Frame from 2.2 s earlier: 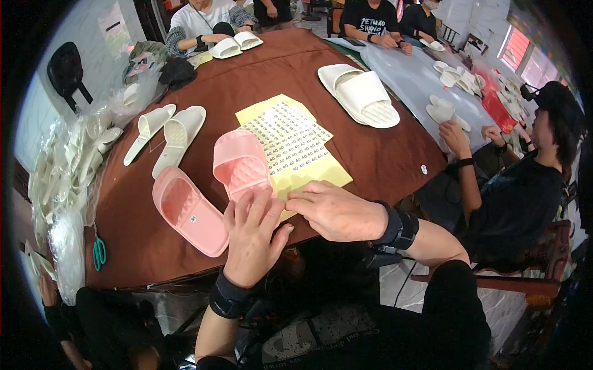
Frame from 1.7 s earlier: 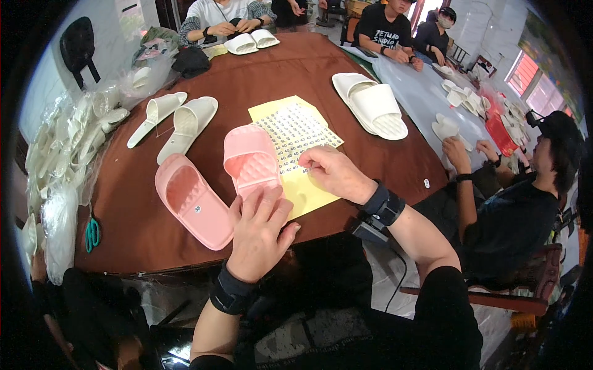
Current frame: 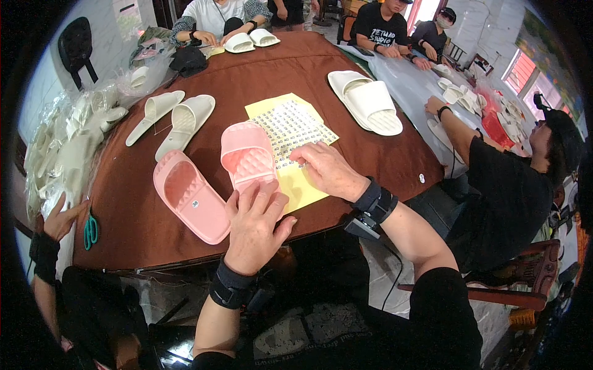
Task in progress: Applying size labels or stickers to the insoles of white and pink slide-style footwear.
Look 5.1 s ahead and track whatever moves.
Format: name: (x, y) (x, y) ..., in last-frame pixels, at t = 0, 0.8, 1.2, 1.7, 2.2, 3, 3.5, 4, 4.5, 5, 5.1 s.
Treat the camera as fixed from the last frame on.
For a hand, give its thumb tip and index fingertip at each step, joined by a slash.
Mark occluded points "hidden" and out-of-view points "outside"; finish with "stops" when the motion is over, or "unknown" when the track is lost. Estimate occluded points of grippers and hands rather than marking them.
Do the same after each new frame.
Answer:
right hand: (310, 164)/(296, 157) (310, 164)/(295, 158) (309, 164)/(296, 159) (310, 162)/(296, 155) (297, 168)/(287, 158) (293, 164)/(284, 156) (294, 164)/(285, 156) (304, 157)/(290, 142) (261, 173)/(252, 167) stops

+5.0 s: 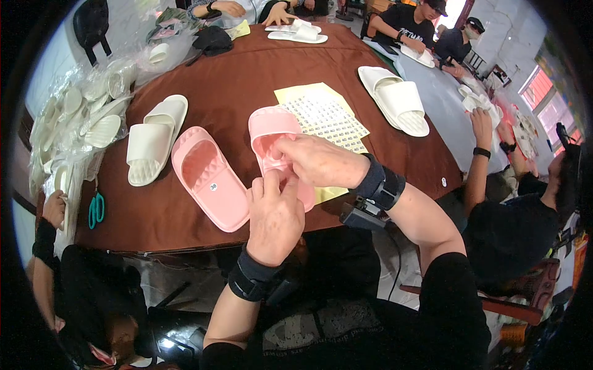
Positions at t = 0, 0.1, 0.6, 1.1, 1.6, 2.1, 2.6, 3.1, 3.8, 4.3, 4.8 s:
pink slide sandal: (275, 156) (275, 156) (275, 156) (275, 156) (275, 156) (282, 162) (271, 124) (247, 130) (246, 112) (286, 77) (312, 79)
pink slide sandal: (209, 179) (209, 179) (209, 179) (209, 179) (209, 179) (212, 179) (203, 157) (188, 147) (180, 117) (208, 55) (233, 68)
small size 40 sticker: hidden hidden (297, 172) (297, 172) (297, 172) (297, 172) (275, 142) hidden hidden hidden hidden
left hand: (288, 199)/(293, 175) (292, 199)/(294, 175) (290, 200)/(293, 176) (288, 202)/(292, 186) (171, 198)/(168, 183) (186, 184)/(168, 153) (187, 175)/(167, 135) (181, 176)/(171, 155) (170, 191)/(164, 164) (120, 119)/(106, 89) (152, 109)/(153, 85)
right hand: (292, 165)/(283, 157) (291, 162)/(283, 155) (308, 157)/(294, 149) (309, 191)/(296, 180) (315, 164)/(302, 154) (289, 144)/(270, 115) (295, 108)/(298, 72) (283, 128)/(279, 132) (268, 122)/(268, 130) (303, 100)/(299, 109) (325, 107)/(318, 113)

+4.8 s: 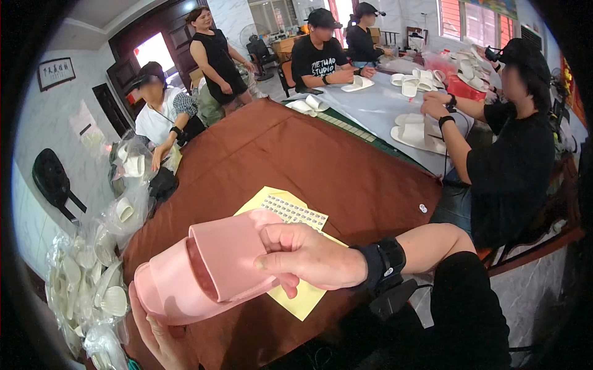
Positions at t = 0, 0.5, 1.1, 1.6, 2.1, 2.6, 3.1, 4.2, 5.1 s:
pink slide sandal: (229, 259) (283, 132) (378, 119) stops
pink slide sandal: (171, 287) (241, 126) (358, 119) stops
nested pair of white slides: (160, 296) (160, 296) (161, 300) (166, 297) (171, 284) (227, 243) (295, 124) hidden hidden
white slide sandal: hidden hidden hidden hidden hidden (130, 351) (130, 351) (172, 327) (179, 330)
white slide sandal: hidden hidden hidden hidden hidden (133, 316) (133, 316) (181, 280) (213, 285)
left hand: (144, 312)/(132, 283) (124, 311)/(116, 299) (159, 323)/(154, 308) (168, 309)/(169, 299) (182, 306)/(183, 289) (234, 304)/(237, 290) (167, 327)/(148, 315) (186, 339)/(150, 314) (185, 349)/(175, 342)
right hand: (258, 262)/(257, 266) (301, 133)/(298, 131) (307, 174)/(301, 174) (297, 205)/(289, 209) (243, 303)/(229, 285) (261, 250)/(253, 246) (287, 192)/(277, 194) (286, 257)/(272, 257) (231, 265)/(234, 262)

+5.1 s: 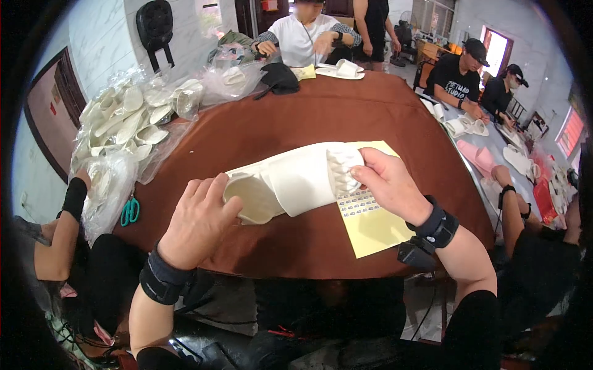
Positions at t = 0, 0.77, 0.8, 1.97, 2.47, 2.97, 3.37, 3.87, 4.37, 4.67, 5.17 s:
white slide sandal: (252, 192) (256, 197) (258, 198) (300, 210) stops
white slide sandal: (310, 178) (454, 194) (454, 197) (356, 199) stops
black thermos with a metal lid: hidden hidden hidden hidden hidden hidden hidden hidden (375, 333) (408, 296) (380, 261)
left hand: (229, 216)/(230, 202) (233, 211)/(239, 194) (238, 210)/(245, 194) (142, 311)/(142, 314) (185, 361)/(177, 367) outside (189, 356)/(180, 342) (221, 328)/(238, 302) (366, 359)/(385, 341) (394, 332)/(454, 295) (383, 309)/(366, 255)
right hand: (349, 171)/(348, 171) (503, 155)/(493, 146) (500, 152)/(491, 143) (478, 161)/(470, 152) unknown

